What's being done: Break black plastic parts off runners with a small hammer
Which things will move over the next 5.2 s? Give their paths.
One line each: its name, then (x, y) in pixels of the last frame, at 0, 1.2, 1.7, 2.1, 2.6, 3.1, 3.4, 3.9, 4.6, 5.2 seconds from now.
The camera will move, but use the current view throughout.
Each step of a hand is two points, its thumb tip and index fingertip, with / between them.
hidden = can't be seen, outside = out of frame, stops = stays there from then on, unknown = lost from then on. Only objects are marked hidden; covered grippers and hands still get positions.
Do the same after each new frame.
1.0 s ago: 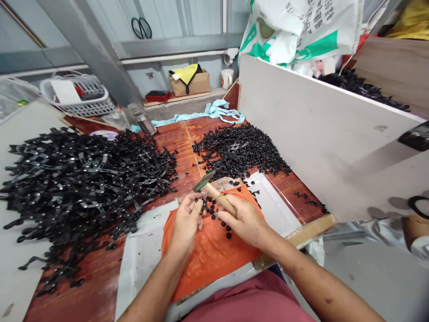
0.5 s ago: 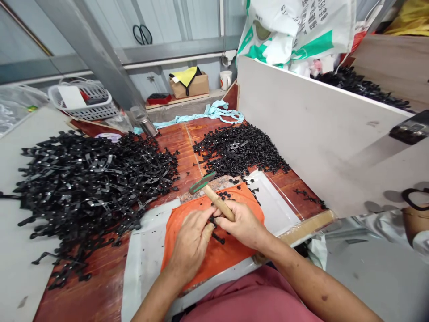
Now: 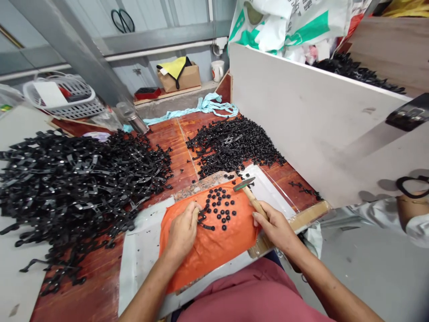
small hammer with green head and wooden handle: (257, 207) (252, 208) (250, 210) (235, 209) (222, 212) (229, 209) (230, 210) (227, 210) (230, 211) (220, 214)
right hand: (255, 214)/(250, 212) (254, 214)/(247, 212) (252, 216)/(244, 205) (246, 221)/(233, 201) (242, 222)/(224, 205) (237, 219)/(223, 201) (240, 220)/(228, 201) (237, 220)/(224, 203) (241, 221)/(228, 203) (236, 225)/(221, 206)

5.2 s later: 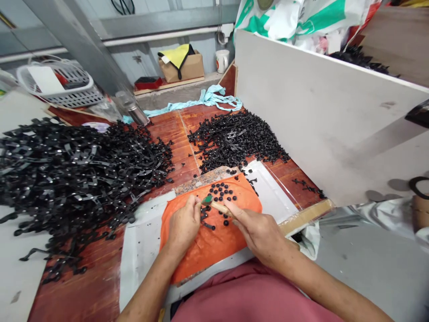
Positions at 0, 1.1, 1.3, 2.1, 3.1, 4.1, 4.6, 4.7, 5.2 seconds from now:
small hammer with green head and wooden handle: (223, 209) (225, 208) (232, 213) (236, 210) (216, 213) (255, 211) stops
black branched plastic runner: (204, 219) (200, 217) (200, 218) (203, 212) (210, 237) (202, 211) stops
left hand: (197, 205)/(199, 207) (195, 202)/(195, 207) (194, 203)/(194, 208) (197, 204)/(202, 199) (208, 238)/(217, 234) (201, 216)/(203, 212) stops
right hand: (238, 221)/(224, 202) (236, 220)/(221, 201) (245, 226)/(230, 206) (240, 223)/(233, 219) (216, 228)/(209, 223) (254, 220)/(249, 213) (255, 221)/(249, 216) stops

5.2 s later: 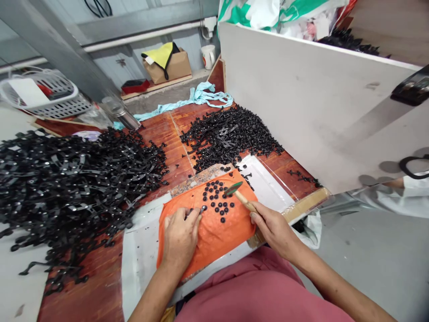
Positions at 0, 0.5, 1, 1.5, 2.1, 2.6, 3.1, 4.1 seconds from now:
small hammer with green head and wooden handle: (249, 206) (241, 202) (242, 203) (218, 196) (217, 201) (216, 192) (214, 198) (223, 214)
black branched plastic runner: (200, 210) (198, 200) (200, 201) (200, 200) (199, 200) (200, 200) (199, 201) (203, 218)
left hand: (198, 215)/(200, 213) (195, 204)/(198, 201) (197, 204)/(200, 203) (197, 204)/(200, 201) (197, 204)/(200, 201) (198, 204)/(200, 202) (197, 204)/(200, 203) (195, 220)/(196, 208)
right hand: (252, 213)/(245, 213) (247, 212)/(237, 202) (247, 210)/(238, 202) (232, 207)/(218, 190) (235, 209)/(218, 194) (232, 205)/(218, 187) (227, 205)/(216, 192) (216, 228)/(220, 231)

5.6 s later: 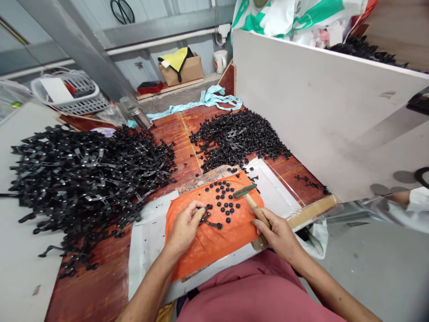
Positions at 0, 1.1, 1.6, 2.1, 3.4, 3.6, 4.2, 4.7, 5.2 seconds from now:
small hammer with green head and wooden handle: (256, 210) (223, 209) (224, 203) (225, 202) (264, 202) (264, 202) (265, 201) (266, 201) (245, 209)
black branched plastic runner: (208, 218) (207, 219) (208, 218) hidden (142, 174) hidden hidden hidden hidden
black branched plastic runner: hidden hidden hidden hidden hidden hidden (207, 141) (200, 157) (246, 245)
right hand: (255, 221)/(250, 217) (239, 219)/(224, 202) (238, 217)/(221, 199) (239, 218)/(223, 199) (269, 211)/(259, 196) (269, 210)/(259, 196) (267, 209)/(258, 197) (268, 209)/(259, 198) (242, 222)/(241, 222)

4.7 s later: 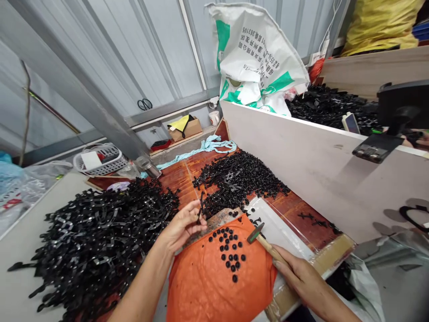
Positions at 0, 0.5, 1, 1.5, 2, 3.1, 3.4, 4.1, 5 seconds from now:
small hammer with green head and wooden handle: (271, 250) (248, 264) (262, 251) (262, 253) (262, 253) (219, 238) (219, 236) (226, 239) (269, 255)
black branched plastic runner: (200, 207) (254, 317) (202, 264) (201, 256) (203, 257) (204, 259) (204, 260) (211, 260) (214, 273)
left hand: (202, 217)/(202, 204) (247, 311)/(248, 303) (201, 251)/(201, 260) (200, 241)/(201, 255) (202, 242)/(203, 255) (204, 242)/(204, 257) (204, 243)/(203, 259) (203, 256)/(204, 249) (212, 256)/(212, 272)
right hand: (275, 261)/(264, 245) (247, 282)/(246, 283) (262, 266)/(258, 264) (261, 266)/(255, 258) (262, 267)/(256, 260) (231, 247)/(215, 229) (231, 246)/(215, 230) (222, 257)/(223, 253) (268, 269)/(264, 266)

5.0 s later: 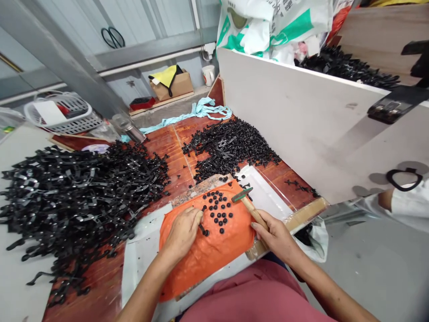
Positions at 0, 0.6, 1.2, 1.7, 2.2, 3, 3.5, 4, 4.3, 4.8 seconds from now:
small hammer with green head and wooden handle: (254, 213) (253, 212) (228, 204) (223, 207) (235, 210) (254, 216) (253, 217) (252, 217) (238, 215) (225, 216)
black branched plastic runner: (202, 226) (206, 227) (206, 227) (207, 227) (213, 221) (205, 231) stops
left hand: (201, 213)/(201, 226) (206, 211)/(203, 225) (207, 211)/(205, 224) (207, 212)/(205, 225) (191, 220)/(190, 209) (206, 216)/(205, 218) (207, 215)/(207, 219) unknown
right hand: (253, 223)/(249, 221) (252, 221)/(246, 217) (236, 217)/(225, 197) (232, 216)/(221, 201) (224, 223)/(228, 221) (253, 228)/(250, 227) (251, 229)/(248, 225) (252, 226)/(252, 234) (249, 228)/(236, 209) (241, 225)/(226, 209)

